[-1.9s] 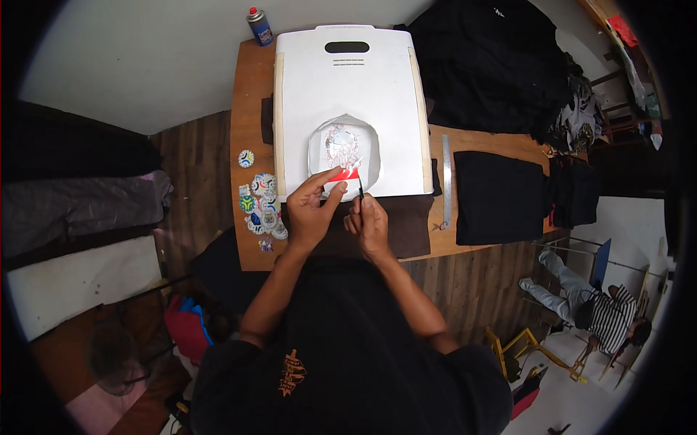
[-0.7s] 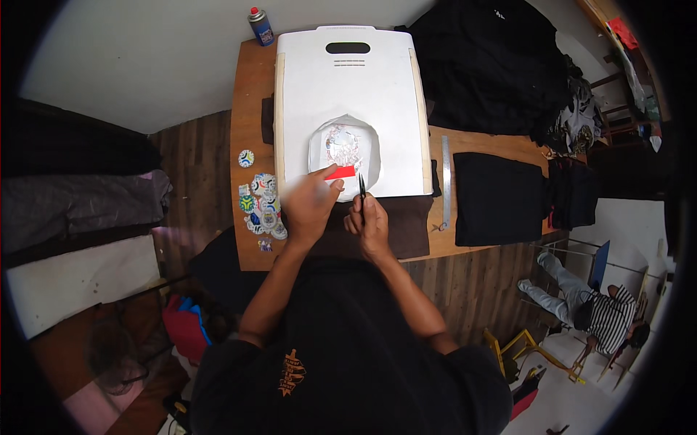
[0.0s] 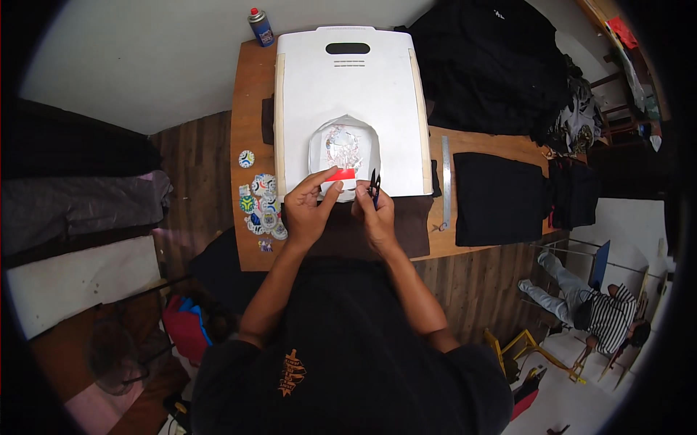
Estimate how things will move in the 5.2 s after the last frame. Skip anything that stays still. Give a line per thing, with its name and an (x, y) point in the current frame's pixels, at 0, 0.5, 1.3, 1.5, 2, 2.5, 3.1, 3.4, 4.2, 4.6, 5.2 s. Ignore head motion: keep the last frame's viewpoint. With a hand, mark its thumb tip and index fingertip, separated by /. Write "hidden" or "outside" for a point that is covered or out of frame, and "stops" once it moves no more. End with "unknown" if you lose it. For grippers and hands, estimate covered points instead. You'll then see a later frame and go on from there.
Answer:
red and white flag patch: (340, 179) (342, 183) (337, 176) (336, 176) (335, 176) (339, 180) (340, 181) (341, 181) (342, 180) (344, 183) (325, 174)
black thread snips: (375, 190) (385, 185) (362, 204) (358, 208) (364, 202) (359, 195) (358, 192) (358, 191) (361, 189) (361, 189) (359, 183)
right hand: (356, 183)/(349, 182) (362, 175)/(357, 177) (366, 197)/(347, 208) (362, 202)/(346, 214) (368, 199)/(352, 212) (363, 194)/(347, 207) (362, 190)/(347, 204) (361, 188)/(348, 204) (364, 187)/(349, 201) (364, 187)/(350, 202) (355, 181)/(360, 164)

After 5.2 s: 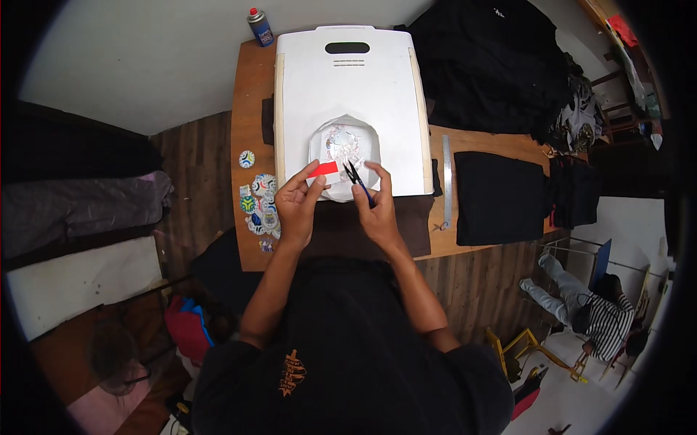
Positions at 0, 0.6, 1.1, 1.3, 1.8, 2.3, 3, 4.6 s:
red and white flag patch: (325, 174) (327, 177) (337, 182) (338, 181) (333, 178) (329, 175) (337, 178) (324, 177)
black thread snips: (359, 183) (366, 177) (374, 181) (372, 185) (372, 188) (366, 188) (357, 188) (361, 188)
left hand: (319, 174)/(315, 156) (321, 177)/(316, 159) (332, 186)/(352, 171) (334, 184)/(358, 167) (333, 177)/(334, 151) (327, 175)/(322, 156) (333, 181)/(329, 162) (317, 178)/(318, 159)
right hand: (355, 181)/(360, 164) (366, 176)/(359, 166) (382, 171)/(354, 180) (381, 173)/(352, 183) (380, 178)/(354, 187) (371, 181)/(350, 190) (363, 181)/(347, 197) (366, 187)/(347, 195)

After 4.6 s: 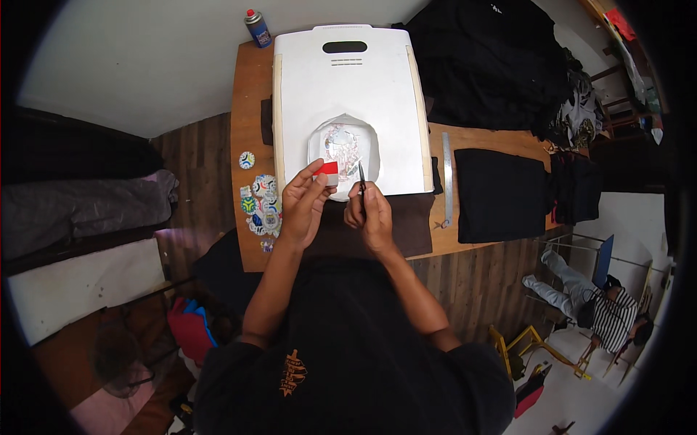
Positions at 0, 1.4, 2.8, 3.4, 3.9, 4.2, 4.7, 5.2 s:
red and white flag patch: (326, 174) (341, 172) (340, 172) (342, 175) (345, 179) stops
left hand: (319, 175)/(320, 156) (336, 176)/(333, 157) (336, 178)/(329, 153) (337, 182)/(329, 155) (339, 185)/(332, 157) stops
right hand: (368, 183)/(349, 191) (366, 184)/(351, 193) (361, 196)/(348, 209) (364, 193)/(349, 206) (363, 191)/(350, 203) stops

